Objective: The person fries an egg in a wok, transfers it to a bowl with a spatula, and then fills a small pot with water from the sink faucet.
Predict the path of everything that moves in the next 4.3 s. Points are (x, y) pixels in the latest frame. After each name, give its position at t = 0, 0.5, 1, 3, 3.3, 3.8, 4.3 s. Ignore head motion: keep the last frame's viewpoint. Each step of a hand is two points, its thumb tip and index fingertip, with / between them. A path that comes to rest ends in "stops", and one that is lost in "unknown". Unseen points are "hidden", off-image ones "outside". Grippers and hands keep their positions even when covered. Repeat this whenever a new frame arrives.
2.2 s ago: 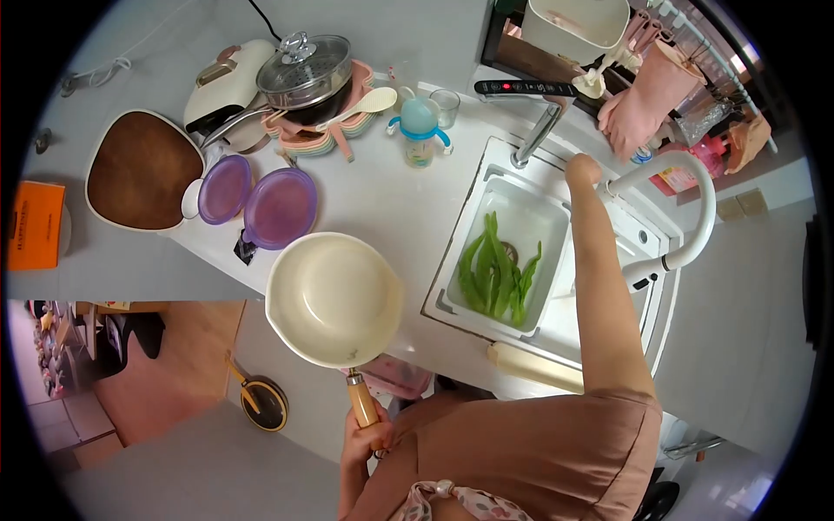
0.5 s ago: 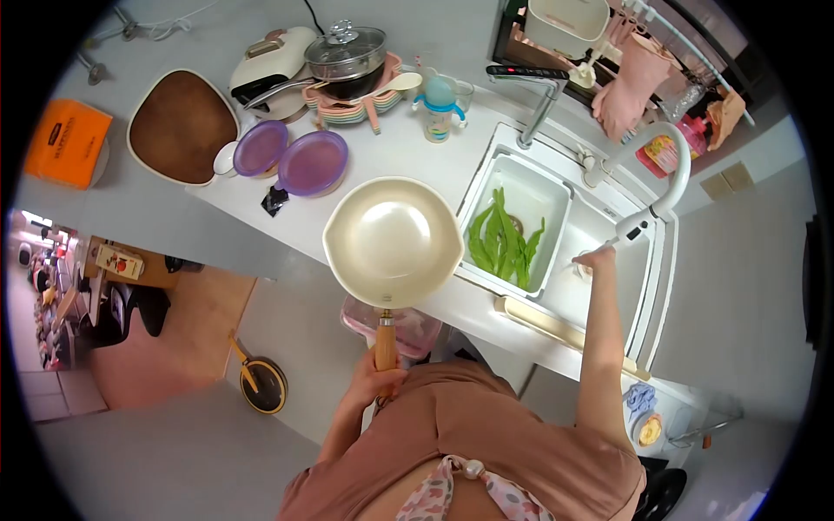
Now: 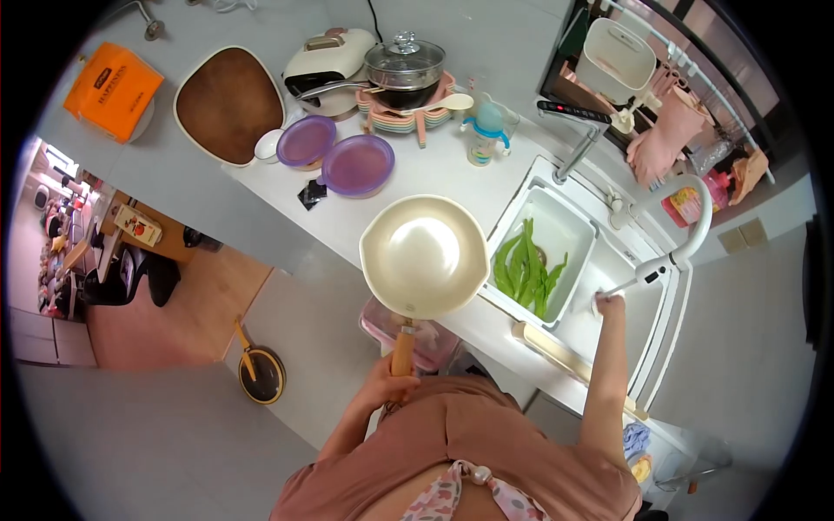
small cream pot with wooden handle: (424, 258) (426, 260) (473, 262) outside outside outside outside
left hand: (418, 380)/(410, 368) (408, 383)/(403, 365) (408, 385)/(412, 366) (591, 242)/(586, 255) (606, 259)/(594, 272) (605, 245)/(605, 249) (610, 246)/(610, 251)
right hand: (616, 292)/(609, 292) (667, 295)/(652, 292) (619, 320)/(630, 319) outside outside outside outside

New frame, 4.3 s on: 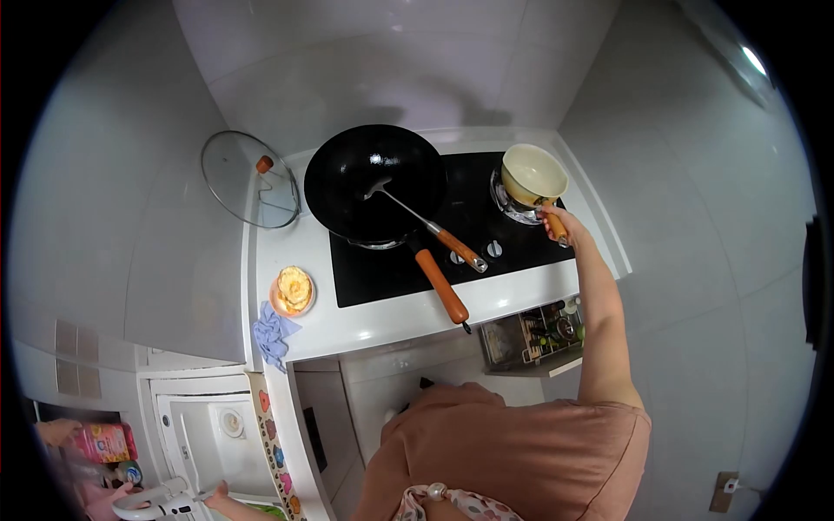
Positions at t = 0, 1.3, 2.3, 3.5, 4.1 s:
small cream pot with wooden handle: (533, 177) (535, 176) (598, 188) (211, 493) (207, 490)
left hand: (198, 488)/(200, 478) (194, 494)/(198, 478) (188, 492)/(186, 472) (242, 501)/(251, 491) (240, 509)/(256, 493)
right hand: (543, 208)/(542, 217) (544, 219)/(549, 220) (616, 269)/(617, 265) (249, 497)/(251, 494) (247, 499)/(259, 492)

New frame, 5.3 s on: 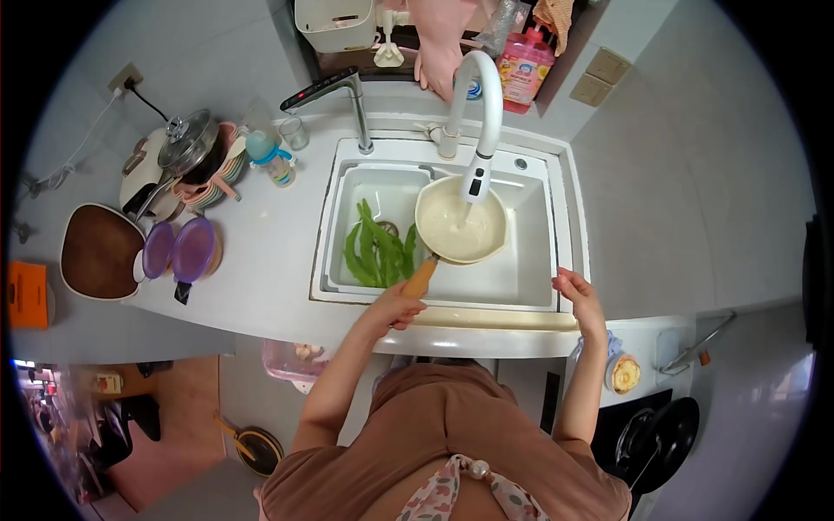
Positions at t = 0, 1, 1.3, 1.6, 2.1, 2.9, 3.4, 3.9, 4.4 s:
small cream pot with wooden handle: (461, 220) (451, 228) (451, 229) (451, 231) (445, 232) (444, 234) (438, 229) stops
white faucet lever: (431, 132) (431, 132) (431, 132) (431, 132) (431, 132) (431, 132) (431, 132) (412, 121) (413, 123)
left hand: (424, 306)/(425, 293) (405, 309)/(404, 296) (399, 308)/(398, 295) (392, 306)/(393, 293) (385, 308)/(385, 294) (382, 307)/(383, 294) stops
right hand: (561, 278)/(556, 272) (583, 265)/(572, 269) (588, 261)/(578, 266) (573, 269)/(569, 272) (563, 269)/(566, 266) (555, 246)/(557, 236) (494, 161)/(476, 145) (423, 132)/(411, 120) (421, 135)/(413, 123)

